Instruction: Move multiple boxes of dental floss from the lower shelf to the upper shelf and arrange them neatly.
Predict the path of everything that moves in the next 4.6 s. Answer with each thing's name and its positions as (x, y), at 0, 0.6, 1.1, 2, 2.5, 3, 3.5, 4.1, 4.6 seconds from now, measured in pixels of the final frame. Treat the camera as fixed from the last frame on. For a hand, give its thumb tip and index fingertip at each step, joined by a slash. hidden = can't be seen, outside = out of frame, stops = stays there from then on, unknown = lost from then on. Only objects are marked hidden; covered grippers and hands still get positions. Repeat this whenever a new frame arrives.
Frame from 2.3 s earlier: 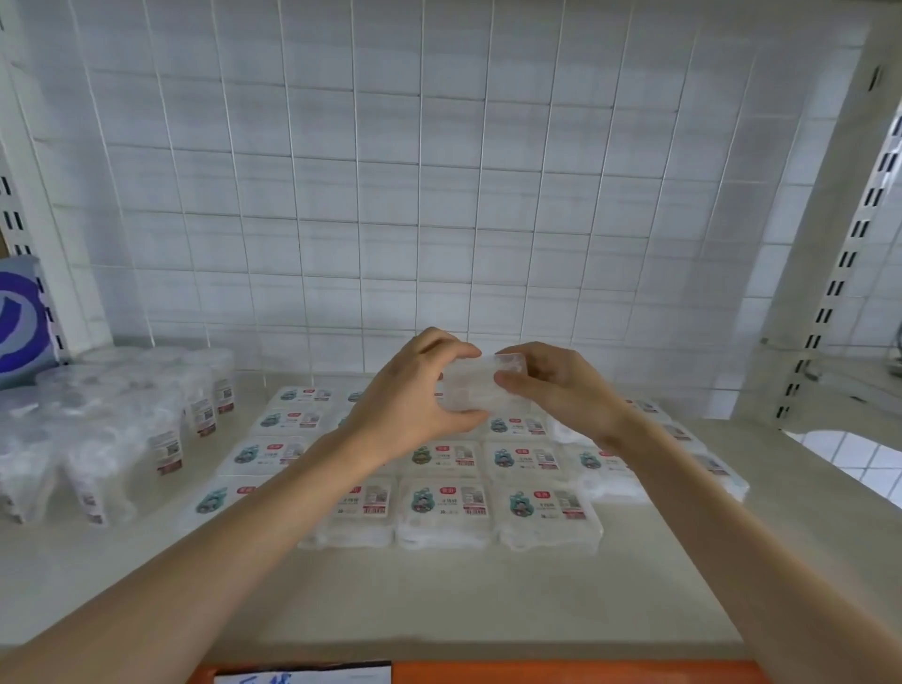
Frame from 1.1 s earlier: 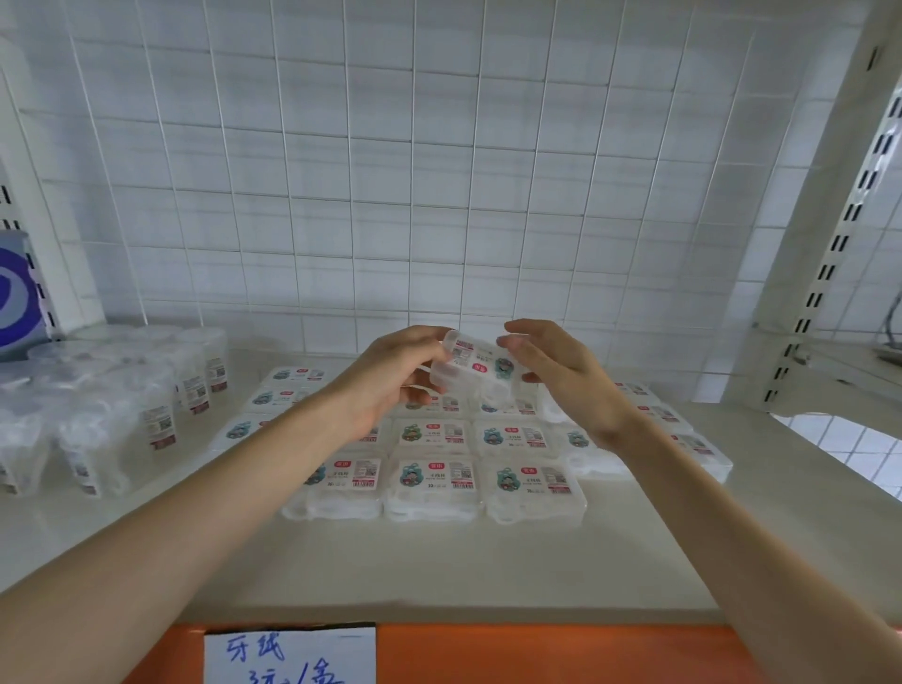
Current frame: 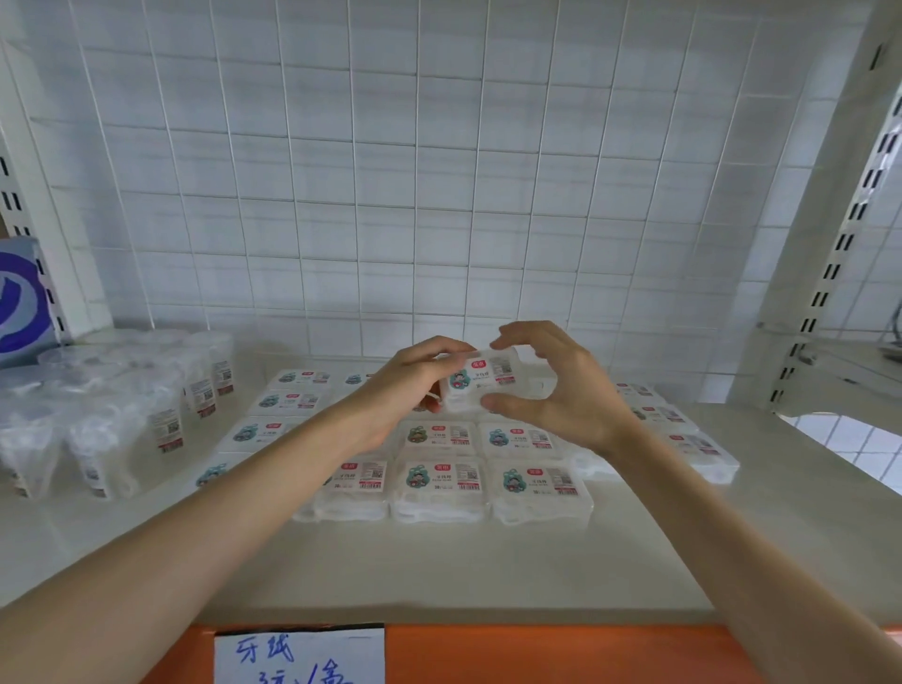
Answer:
clear dental floss box: (483, 379) (559, 403) (665, 491) (662, 504) (675, 508) stops
clear dental floss box: (618, 409) (618, 409) (618, 409) (618, 409) (618, 409) (614, 408) (651, 438) (718, 526) (718, 515)
left hand: (465, 358)/(482, 362) (492, 366)/(493, 366) (567, 508)/(552, 456) (577, 519)/(555, 461) (595, 531)/(560, 469) (594, 529)/(557, 461) (589, 461)/(536, 403) (585, 481)/(575, 437) (589, 486)/(583, 427)
right hand: (482, 401)/(489, 349) (551, 428)/(562, 389) (659, 518)/(659, 474) (640, 517)/(636, 488) (580, 428)/(581, 379) (589, 416)/(585, 393) (597, 440)/(601, 400) (635, 525)/(651, 460) (657, 467)/(643, 425)

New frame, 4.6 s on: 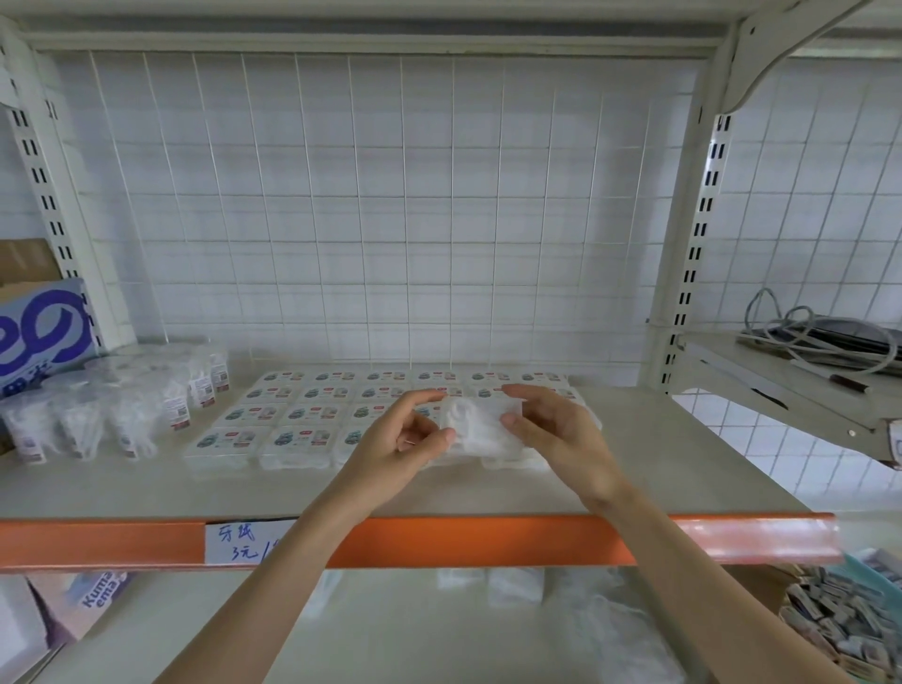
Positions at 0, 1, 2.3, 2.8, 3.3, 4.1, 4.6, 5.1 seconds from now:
clear dental floss box: (481, 424) (476, 428) (476, 448) (598, 435) (590, 449) stops
left hand: (451, 429)/(449, 391) (443, 432)/(451, 396) (434, 421)/(463, 412) (525, 457)/(516, 417) (543, 482)/(524, 437) (540, 481)/(524, 434) (558, 493)/(523, 423) outside/(547, 629)
right hand: (504, 418)/(500, 391) (501, 419)/(497, 386) (474, 480)/(474, 423) (587, 458)/(597, 415) (590, 467)/(591, 429) (589, 465)/(580, 437) (612, 473)/(602, 448) (631, 663)/(609, 621)

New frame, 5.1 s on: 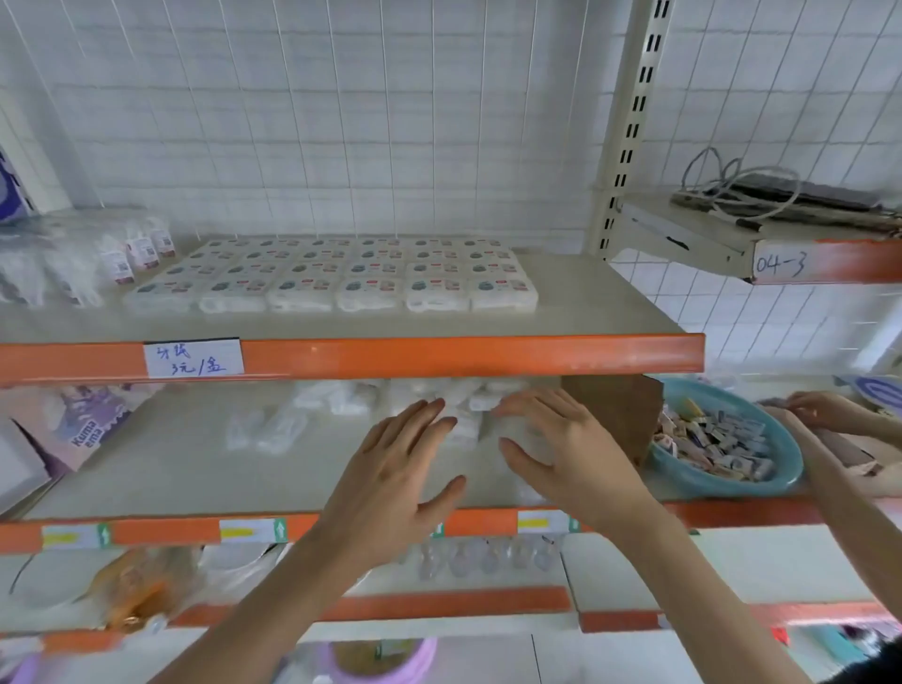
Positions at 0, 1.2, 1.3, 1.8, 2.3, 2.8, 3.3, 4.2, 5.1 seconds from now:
clear dental floss box: hidden hidden hidden (455, 460) (411, 479) (396, 478) (334, 463) (168, 263) (177, 244)
clear dental floss box: hidden (509, 481) (496, 479) (485, 482) (485, 480) (471, 472) (422, 458) (272, 241) (252, 242)
left hand: (460, 476)/(448, 427) (467, 468)/(493, 440) (458, 474)/(476, 442) (451, 475)/(451, 450) (412, 497)/(406, 456) (399, 495)/(397, 450) (345, 496)/(347, 428) (178, 282)/(192, 239) (185, 266)/(184, 217)
right hand: (504, 440)/(495, 417) (509, 508)/(506, 459) (494, 507)/(491, 458) (488, 508)/(486, 460) (479, 498)/(489, 457) (459, 495)/(466, 450) (411, 489)/(421, 435) (278, 269)/(308, 231) (217, 218)/(239, 215)

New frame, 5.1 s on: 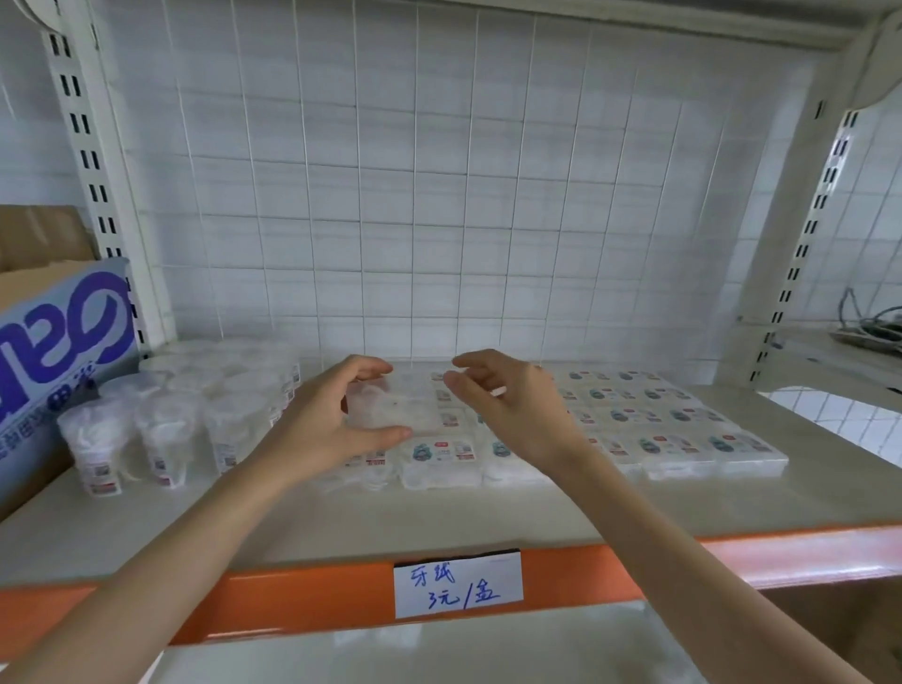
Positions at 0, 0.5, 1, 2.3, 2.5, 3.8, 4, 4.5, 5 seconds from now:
clear dental floss box: (393, 405) (393, 414) (395, 393) (401, 424) (388, 430) (320, 527) (319, 528) (345, 534) (345, 534)
clear dental floss box: (542, 422) (522, 422) (522, 422) (522, 422) (522, 422) (522, 422) (522, 422) (526, 414) (497, 415)
left hand: (411, 437)/(394, 370) (416, 455)/(401, 382) (355, 358)/(366, 417) (400, 405)/(402, 383) (383, 392)/(402, 393) (292, 481)/(337, 463) (289, 482)/(336, 461) (345, 456)/(360, 435) (465, 400)/(455, 384)
right hand: (449, 376)/(453, 365) (429, 400)/(432, 383) (435, 405)/(436, 374) (432, 411)/(446, 362) (411, 444)/(418, 378) (354, 533)/(363, 486) (353, 533)/(363, 482) (519, 432)/(533, 392) (506, 446)/(521, 389)

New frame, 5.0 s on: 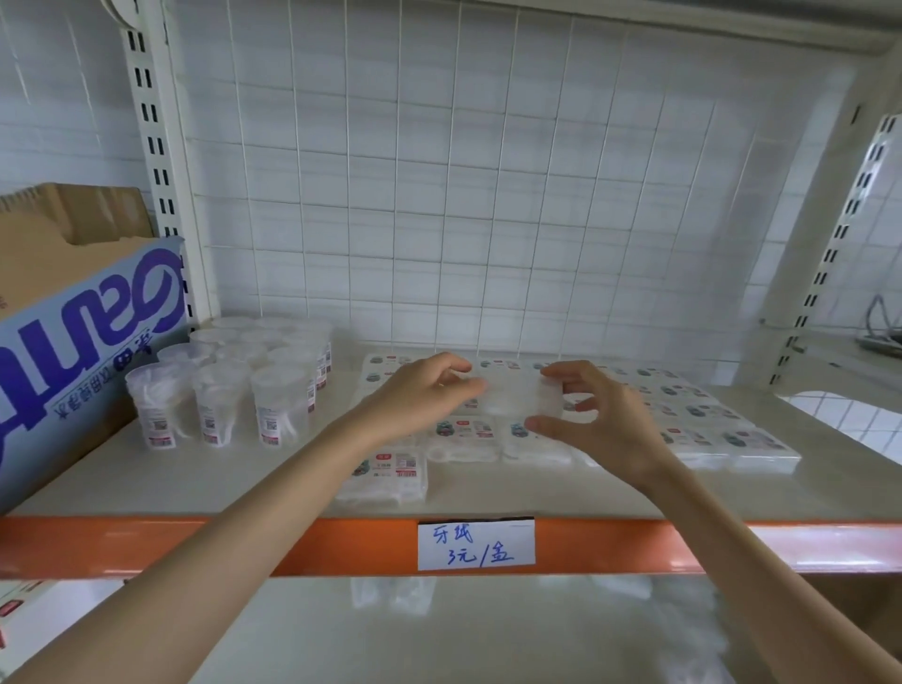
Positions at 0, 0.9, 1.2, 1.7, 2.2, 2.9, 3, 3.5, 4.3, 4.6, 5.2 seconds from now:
clear dental floss box: (519, 394) (490, 384) (478, 394) (482, 420) (490, 404) (479, 460) (477, 475) stops
left hand: (488, 380)/(479, 366) (445, 342)/(449, 382) (461, 377)/(459, 373) (462, 400)/(482, 364) (466, 410)/(465, 380) (436, 464)/(434, 419) (426, 492)/(430, 436) (423, 497)/(429, 432) (502, 562)/(462, 463) outside/(479, 575) outside/(376, 649)
right hand: (525, 425)/(542, 374) (520, 398)/(519, 369) (505, 417)/(504, 375) (496, 405)/(481, 385) (500, 402)/(502, 372) (489, 489)/(491, 445) (487, 499)/(487, 454) (479, 495)/(480, 466) (623, 564)/(608, 508) outside/(669, 627) outside/(512, 660)

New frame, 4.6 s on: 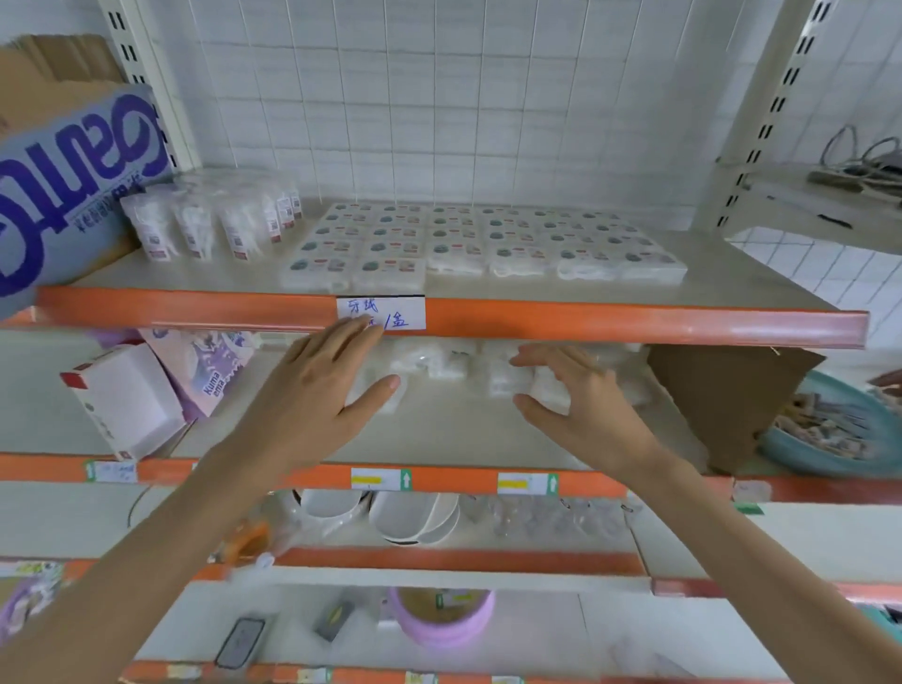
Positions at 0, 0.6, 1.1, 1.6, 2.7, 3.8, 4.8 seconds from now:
clear dental floss box: (345, 389) (345, 389) (345, 389) (351, 403) (373, 436) (442, 290) (441, 220)
clear dental floss box: (390, 395) (390, 395) (390, 395) (393, 406) (464, 434) (553, 262) (519, 217)
left hand: (392, 378)/(376, 329) (343, 448)/(339, 412) (333, 409)/(351, 373) (342, 413)/(358, 382) (371, 458)/(374, 415) (451, 321)/(457, 258) (444, 244)/(462, 199)
right hand: (519, 399)/(511, 364) (446, 448)/(437, 422) (401, 409)/(385, 378) (392, 416)/(391, 386) (457, 462)/(463, 412) (541, 294)/(544, 233) (501, 200)/(510, 214)

